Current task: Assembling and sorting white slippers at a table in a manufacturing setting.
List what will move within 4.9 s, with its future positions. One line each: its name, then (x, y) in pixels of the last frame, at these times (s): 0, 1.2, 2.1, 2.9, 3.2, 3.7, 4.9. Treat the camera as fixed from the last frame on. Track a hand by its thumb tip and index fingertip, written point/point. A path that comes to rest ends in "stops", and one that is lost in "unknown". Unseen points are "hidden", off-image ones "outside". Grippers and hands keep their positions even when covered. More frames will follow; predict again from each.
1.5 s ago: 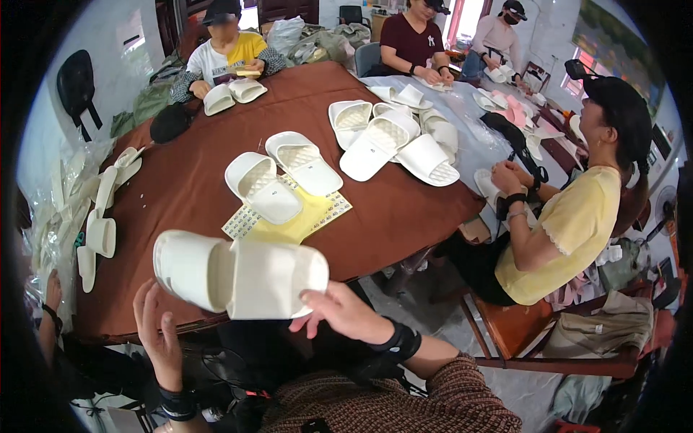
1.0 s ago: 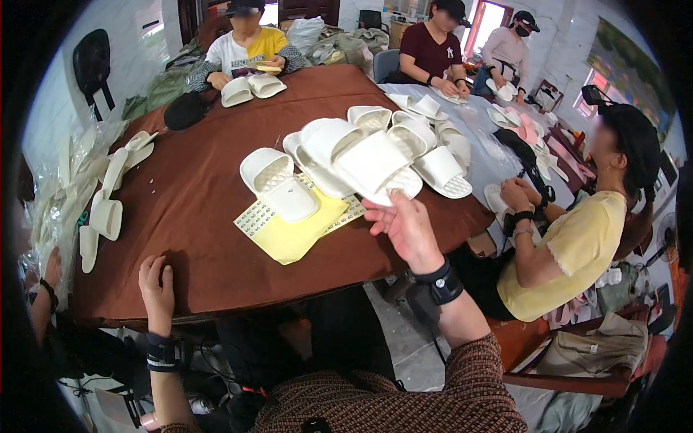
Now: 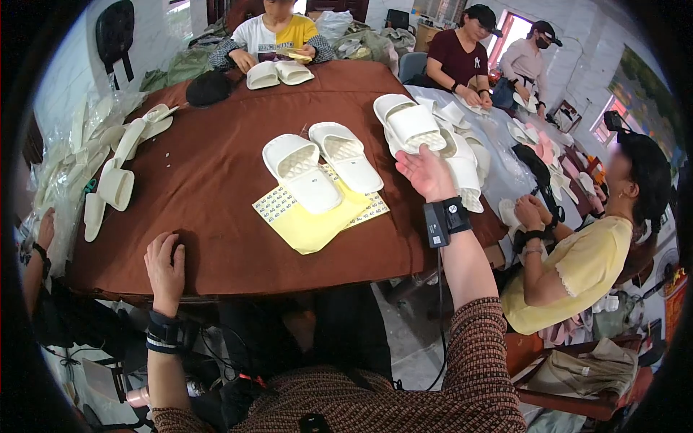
nested pair of white slippers: (412, 124) (392, 133) stops
white slipper: (116, 185) (116, 185) (116, 185) (110, 193) (126, 193) (191, 214) (185, 212)
white slipper: (94, 215) (94, 215) (94, 215) (89, 222) (106, 208) (150, 202) (160, 210)
left hand: (178, 248)/(173, 237) (182, 248)/(179, 238) (130, 218)/(122, 209) (113, 208)/(109, 210) (107, 222)/(106, 205) (162, 245)/(160, 214) (160, 206)/(160, 189)
right hand: (424, 144)/(412, 145) (350, 170)/(336, 200) (309, 195)/(306, 219) (294, 187)/(291, 202) (297, 193)/(293, 208) (299, 177)/(291, 199) (304, 158)/(294, 173)

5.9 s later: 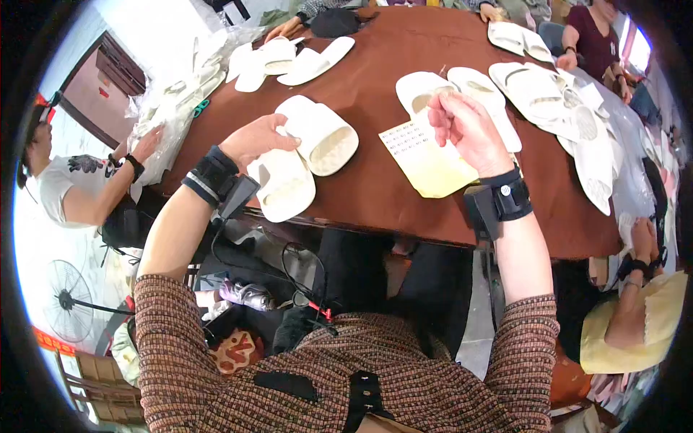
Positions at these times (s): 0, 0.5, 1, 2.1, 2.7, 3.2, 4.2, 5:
white slipper: (319, 135) (320, 158) (351, 142) stops
white slipper: (281, 182) (297, 110) (307, 178) (297, 159) stops
left hand: (297, 140)/(296, 135) (280, 124)/(298, 127) (287, 129)/(308, 124) (358, 218)/(356, 188) stops
right hand: (443, 93)/(430, 106) (446, 92)/(434, 104) (448, 93)/(436, 101) (454, 93)/(443, 103) (368, 138)/(357, 134) (363, 158)/(350, 146) (351, 152)/(343, 148) (381, 144)/(376, 138)

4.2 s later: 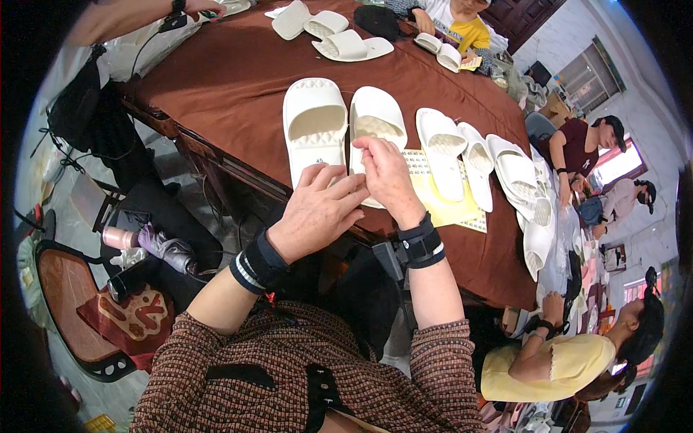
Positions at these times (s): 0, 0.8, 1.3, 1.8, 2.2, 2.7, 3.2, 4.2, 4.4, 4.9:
right hand: (367, 152)/(360, 143) (392, 157)/(388, 149) (386, 161)/(386, 154) (384, 160)/(388, 151) (387, 156)/(393, 147) (383, 167)/(387, 150) (384, 164)/(387, 149) (388, 165)/(387, 152) (382, 167)/(385, 154) (395, 153)/(396, 144)

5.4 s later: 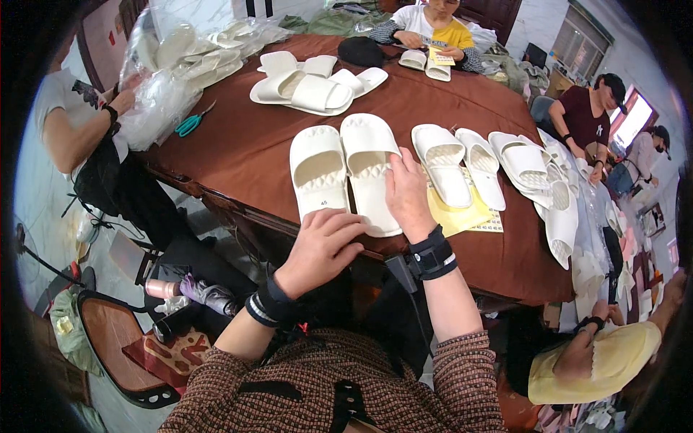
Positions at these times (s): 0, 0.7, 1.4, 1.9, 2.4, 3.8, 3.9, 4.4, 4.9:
white slipper: (371, 173) (365, 164) (560, 103) (558, 197) hidden hidden hidden hidden hidden
white slipper: (319, 176) (319, 176) (507, 98) (563, 215) hidden hidden hidden hidden hidden
white slipper: (309, 93) (309, 93) (309, 93) (309, 93) (309, 93) (337, 126) (367, 155) (416, 160) (430, 155)
white slipper: (287, 91) (287, 91) (287, 91) (287, 91) (287, 91) (347, 167) (367, 200) (399, 229) (404, 215)
left hand: (354, 246)/(362, 225) (294, 228)/(297, 223) (331, 246)/(334, 244) (318, 247)/(320, 242) (300, 126)/(298, 119) (305, 114)/(312, 86) (332, 140)/(349, 106) (368, 188)/(377, 128) (382, 258)/(382, 223)
right hand: (390, 172)/(393, 157) (383, 168)/(387, 147) (565, 111)/(561, 108) (548, 177)/(550, 176) (527, 153)/(526, 139) (429, 194)/(433, 154) (405, 190)/(422, 153) (437, 181)/(450, 148) (448, 174)/(456, 150)

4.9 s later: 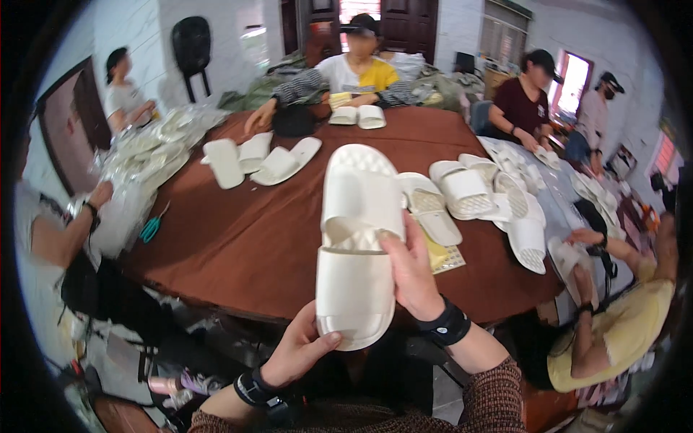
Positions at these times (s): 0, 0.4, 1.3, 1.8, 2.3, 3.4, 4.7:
white slipper: (362, 222) (356, 219) (372, 252) (350, 282) (343, 272) (331, 274) (330, 271)
white slipper: (355, 284) (355, 286) (278, 273) (278, 277) (276, 285) (271, 277) (266, 262)
left hand: (340, 332)/(335, 298) (349, 350)/(334, 297) (208, 263)/(214, 244) (237, 210)/(248, 209) (251, 214)/(255, 204) (289, 350)/(293, 329) (328, 331)/(333, 305)
right hand: (383, 235)/(388, 207) (389, 236)/(385, 217) (388, 239)/(383, 224) (360, 269)/(356, 258) (360, 261)/(361, 236) (356, 279)/(352, 252) (353, 286)/(346, 272)

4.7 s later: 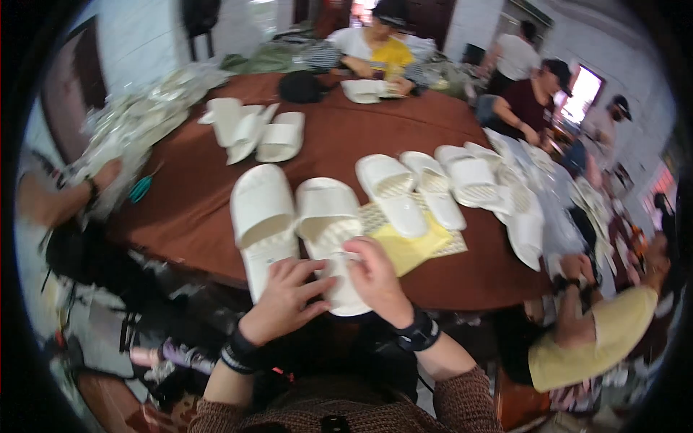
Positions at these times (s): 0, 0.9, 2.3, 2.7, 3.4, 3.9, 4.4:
white slipper: (266, 229) (243, 259) stops
clear plastic bags: (114, 179) (114, 179) (114, 179) (114, 179) (114, 179) (230, 132) (228, 148)
left hand: (325, 307)/(334, 281) (283, 276)/(289, 254) (158, 199)/(149, 201) (155, 197)/(146, 199) (130, 206)/(84, 158) (163, 229)/(145, 164) (207, 253)/(208, 226)
right hand: (354, 262)/(349, 246) (366, 258)/(362, 250) (367, 256)/(365, 250) (368, 256)/(366, 250) (375, 237)/(369, 220) (213, 214)/(208, 222) (205, 189)/(207, 197)

